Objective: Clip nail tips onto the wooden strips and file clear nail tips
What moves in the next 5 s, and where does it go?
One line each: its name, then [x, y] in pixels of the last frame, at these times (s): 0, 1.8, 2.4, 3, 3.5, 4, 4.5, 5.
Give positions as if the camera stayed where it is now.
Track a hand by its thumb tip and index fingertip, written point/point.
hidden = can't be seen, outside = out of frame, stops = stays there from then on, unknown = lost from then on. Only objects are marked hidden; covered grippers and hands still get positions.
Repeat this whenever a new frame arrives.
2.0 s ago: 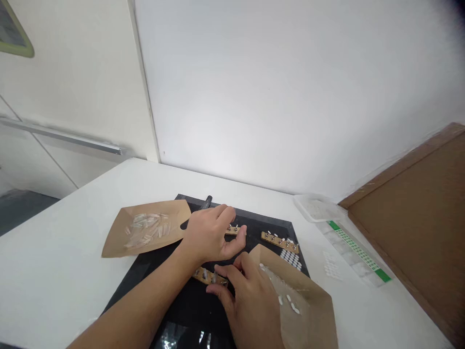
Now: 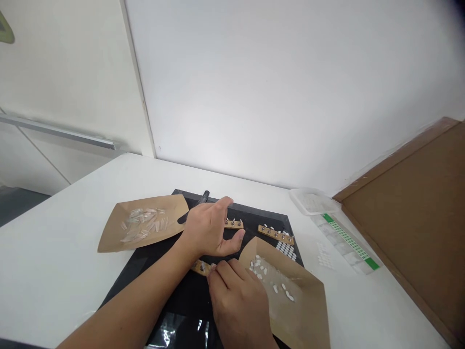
black nail file: [203, 199] [203, 199] [203, 199] [205, 199] [207, 199] [213, 196] [281, 242] [289, 256]
clear nail tip: hidden hidden hidden [193, 183] [306, 226] [312, 238] [300, 250] [287, 254]
left hand: [240, 227]/[237, 205] [232, 214]/[236, 201] [223, 207]/[221, 202] [212, 200]/[207, 198] [209, 207]/[199, 207] [207, 202]/[200, 208] [271, 254]/[265, 264] [279, 271]/[269, 290]
right hand: [217, 269]/[212, 285] [174, 225]/[167, 219] unknown

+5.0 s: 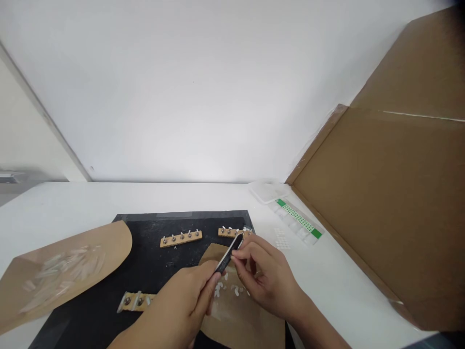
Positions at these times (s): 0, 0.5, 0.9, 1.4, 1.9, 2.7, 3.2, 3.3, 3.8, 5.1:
clear nail tip: [232, 254] [226, 264] [223, 271] [223, 259] [225, 253] [219, 270] [220, 263] [219, 265] [217, 268] [227, 253]
left hand: [225, 275]/[220, 298] [226, 274]/[210, 305] [221, 279]/[205, 309] [217, 279]/[204, 310] [216, 272]/[202, 304] [217, 278]/[204, 310] [217, 276]/[204, 308] stops
right hand: [238, 260]/[235, 263] [231, 267]/[235, 278] [230, 266]/[236, 280] [229, 262]/[235, 274] [230, 256]/[234, 263] [225, 265]/[232, 278] [225, 263]/[233, 277] [226, 263]/[234, 278] [226, 261]/[233, 276] [228, 259]/[236, 273]

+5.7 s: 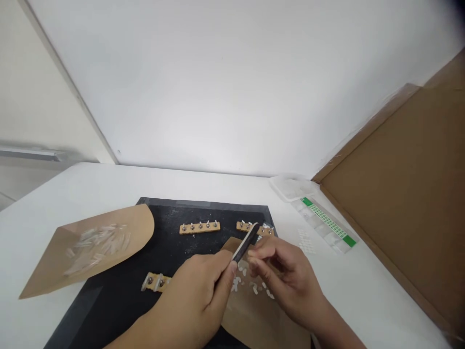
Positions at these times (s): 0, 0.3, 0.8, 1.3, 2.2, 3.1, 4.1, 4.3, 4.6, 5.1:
black nail file: [243, 248] [240, 244] [237, 242] [241, 247] [243, 250] [242, 250] [238, 244] [236, 241] [239, 241] [212, 212]
clear nail tip: [249, 250] [249, 251] [250, 259] [243, 251] [245, 253] [246, 251] [258, 246] [261, 242] [258, 248] [250, 247]
left hand: [239, 266]/[234, 291] [240, 260]/[238, 285] [238, 255]/[234, 279] [241, 262]/[231, 292] [241, 268]/[231, 298] [238, 271]/[230, 302] [235, 260]/[226, 288] [234, 255]/[227, 282] [234, 256]/[229, 281] [204, 226]/[203, 226]
right hand: [252, 259]/[255, 268] [250, 253]/[252, 254] [251, 264]/[255, 258] [252, 253]/[248, 262] [253, 257]/[251, 270] [253, 253]/[251, 267] [262, 250]/[262, 256] [265, 244]/[265, 242] [261, 248]/[263, 252] [253, 247]/[249, 239]

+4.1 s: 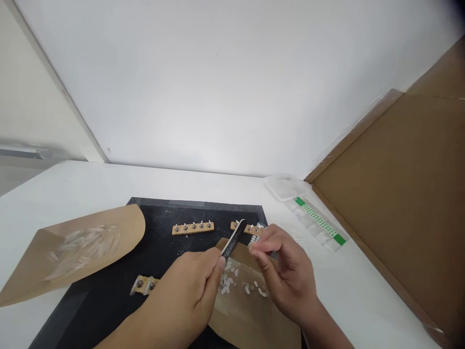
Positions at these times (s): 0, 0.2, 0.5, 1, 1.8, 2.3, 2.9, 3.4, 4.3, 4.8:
black nail file: [231, 243] [230, 240] [232, 240] [205, 211] [148, 209] stops
wooden strip with clear nail tips: [151, 286] [151, 286] [151, 286] [151, 286] [151, 286] [151, 286] [151, 286] [151, 286] [161, 293] [165, 288]
clear nail tip: [251, 245] [254, 241] [251, 247] [243, 246] [241, 245] [237, 261] [231, 258] [224, 271] [213, 290] [205, 292]
left hand: [228, 259]/[218, 288] [227, 255]/[219, 282] [227, 256]/[221, 282] [197, 226]/[196, 226] [205, 220]/[211, 223] [237, 257]/[235, 266] [237, 259]/[230, 266] [188, 283]/[197, 280] [178, 298]/[190, 299] [185, 296]/[189, 296]
right hand: [255, 249]/[255, 255] [258, 243]/[258, 241] [254, 247]/[256, 251] [246, 246]/[242, 238] [245, 248]/[244, 250] [238, 267]/[241, 270] [225, 275]/[232, 265] [181, 335]/[218, 302] [202, 308]/[219, 289] [190, 310]/[212, 288]

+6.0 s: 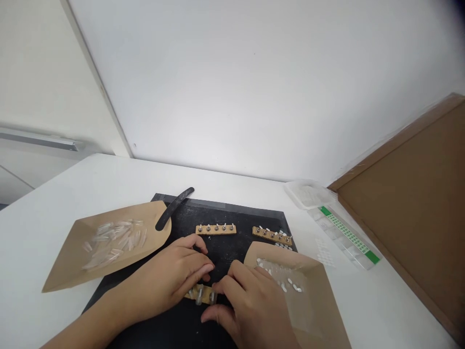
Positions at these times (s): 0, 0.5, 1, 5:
left hand: [211, 266]/[210, 284] [210, 273]/[216, 276] [206, 263]/[214, 263] unknown
right hand: [197, 316]/[221, 293] [197, 326]/[218, 289] [213, 299]/[214, 304] unknown

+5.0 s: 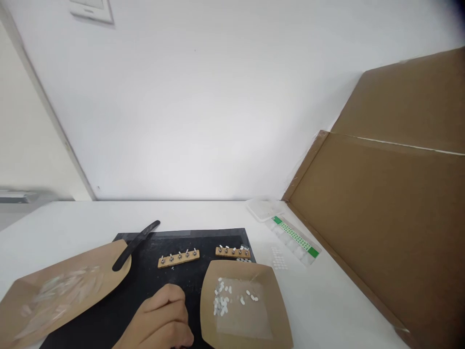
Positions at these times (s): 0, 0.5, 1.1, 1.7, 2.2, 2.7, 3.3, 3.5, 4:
brown paper tray of white nail tips: [244, 305] [244, 305] [244, 305] [246, 300] [245, 300] [247, 300] [254, 310] [275, 293] [231, 201]
wooden strip with white nail tips: [179, 258] [179, 258] [179, 258] [179, 258] [179, 258] [180, 257] [181, 258] [185, 266] [195, 287]

